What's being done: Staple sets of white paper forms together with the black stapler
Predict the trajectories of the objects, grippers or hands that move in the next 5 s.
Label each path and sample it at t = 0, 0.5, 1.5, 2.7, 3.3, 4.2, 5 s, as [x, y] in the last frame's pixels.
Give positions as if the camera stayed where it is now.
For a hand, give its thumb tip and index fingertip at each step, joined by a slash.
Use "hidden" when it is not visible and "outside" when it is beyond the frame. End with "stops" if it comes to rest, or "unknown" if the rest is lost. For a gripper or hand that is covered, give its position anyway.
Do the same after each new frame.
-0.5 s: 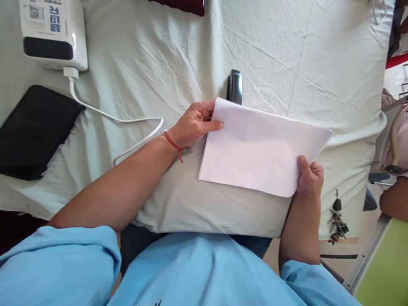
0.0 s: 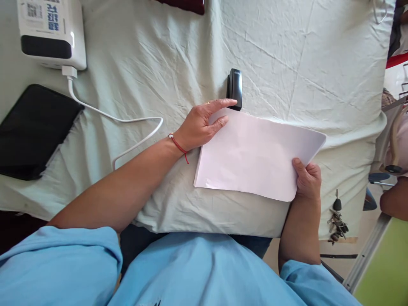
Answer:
stack of white paper forms: [254, 156] [253, 159] [254, 159] [266, 151] [262, 160] stops
left hand: [227, 123]/[237, 108] [229, 112]/[233, 111] [224, 117]/[222, 124] [226, 127]/[215, 128] [219, 122]/[227, 109] [220, 122]/[219, 124] [222, 117]/[224, 122]
right hand: [294, 157]/[290, 160] [295, 157]/[293, 162] [297, 156]/[293, 158] [310, 154]/[305, 155] [299, 155]/[298, 158] [298, 154]/[296, 157] [305, 154]/[302, 155]

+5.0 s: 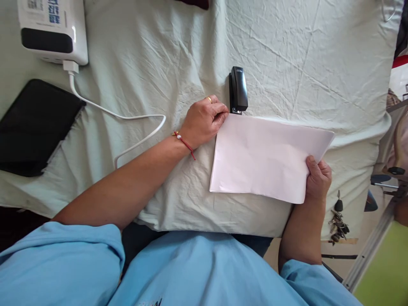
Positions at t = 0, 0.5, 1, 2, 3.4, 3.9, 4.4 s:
stack of white paper forms: [265, 158] [264, 156] [269, 153] [260, 172] [248, 193] [247, 188] [252, 184]
black stapler: [238, 89] [238, 89] [238, 89] [239, 90] [232, 130] stops
left hand: [225, 115]/[227, 121] [219, 114]/[224, 109] [223, 117]/[238, 99] [241, 110]/[241, 96] [221, 154]/[220, 152] [216, 156]/[211, 156] [214, 159]/[215, 151]
right hand: [308, 154]/[304, 155] [298, 148]/[299, 152] [301, 144]/[303, 149] [296, 173]/[292, 172] [292, 189]/[289, 186] [287, 167]/[291, 161] [290, 169]/[301, 174]

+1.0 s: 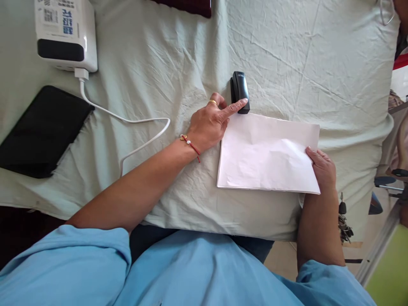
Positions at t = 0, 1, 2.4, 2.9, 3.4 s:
stack of white paper forms: [270, 155] [262, 174] [251, 195] [249, 189] [254, 186]
black stapler: [240, 92] [240, 94] [234, 133] stops
left hand: [225, 120]/[239, 102] [242, 112]/[242, 99] [223, 156]/[222, 154] [218, 157]/[213, 158] [216, 161]/[217, 153]
right hand: [303, 146]/[304, 150] [298, 175]/[294, 174] [294, 190]/[291, 188] [289, 168]/[293, 162] [292, 171]/[303, 176]

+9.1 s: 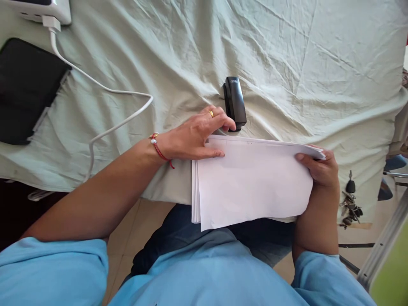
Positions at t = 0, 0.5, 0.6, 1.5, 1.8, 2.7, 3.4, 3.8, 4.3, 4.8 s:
stack of white paper forms: [254, 180] [257, 168] [258, 168] [252, 170] [252, 171] [259, 179] [263, 181] [264, 179] [260, 177] [265, 165]
left hand: [222, 150]/[231, 135] [221, 135]/[213, 136] [221, 134]/[210, 137] unknown
right hand: [288, 156]/[301, 159] [301, 149]/[308, 154] [301, 149]/[308, 155] [292, 146]/[297, 135] [293, 146]/[298, 135] [297, 145]/[302, 135] [301, 143]/[306, 135] [301, 143]/[306, 135] [300, 143]/[306, 135] [319, 141]/[330, 133]

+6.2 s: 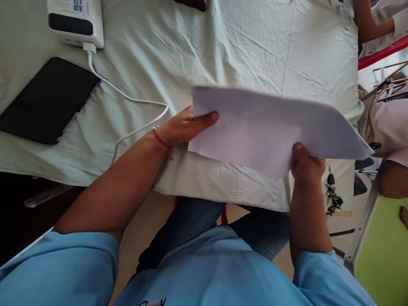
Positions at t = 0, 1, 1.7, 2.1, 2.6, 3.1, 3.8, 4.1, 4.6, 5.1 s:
stack of white paper forms: [268, 129] [263, 159] [263, 158] [264, 157] [265, 162] [265, 159] [269, 143] stops
black stapler: [233, 110] [233, 110] [236, 108] [235, 109] [234, 110] [223, 103] [213, 107] [209, 104] [216, 111] [216, 108]
right hand: [289, 143]/[296, 142] [288, 145]/[290, 145] [289, 146]/[292, 148] [292, 147]/[293, 147] [292, 150]/[295, 151] [297, 148]/[300, 148] [302, 143]/[307, 147] [301, 143]/[306, 147] [300, 144]/[306, 147] [301, 143]/[304, 145]

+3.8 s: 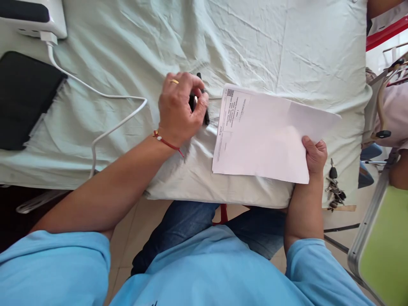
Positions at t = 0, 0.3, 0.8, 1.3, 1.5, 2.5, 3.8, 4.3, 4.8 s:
black stapler: [200, 99] [197, 97] [206, 104] [205, 101] [180, 78] [186, 88] stops
left hand: [205, 95]/[203, 89] [196, 103]/[195, 87] [204, 114]/[201, 94] [203, 105]/[193, 86] [196, 92]/[176, 69] [231, 130]/[222, 109] [231, 122]/[212, 128] [237, 118]/[212, 130] [234, 120]/[210, 127]
right hand: [302, 136]/[307, 140] [301, 136]/[307, 140] [300, 137]/[307, 140] [301, 136]/[304, 137] [300, 136]/[303, 137] [309, 135]/[311, 136] [308, 130]/[309, 132] stops

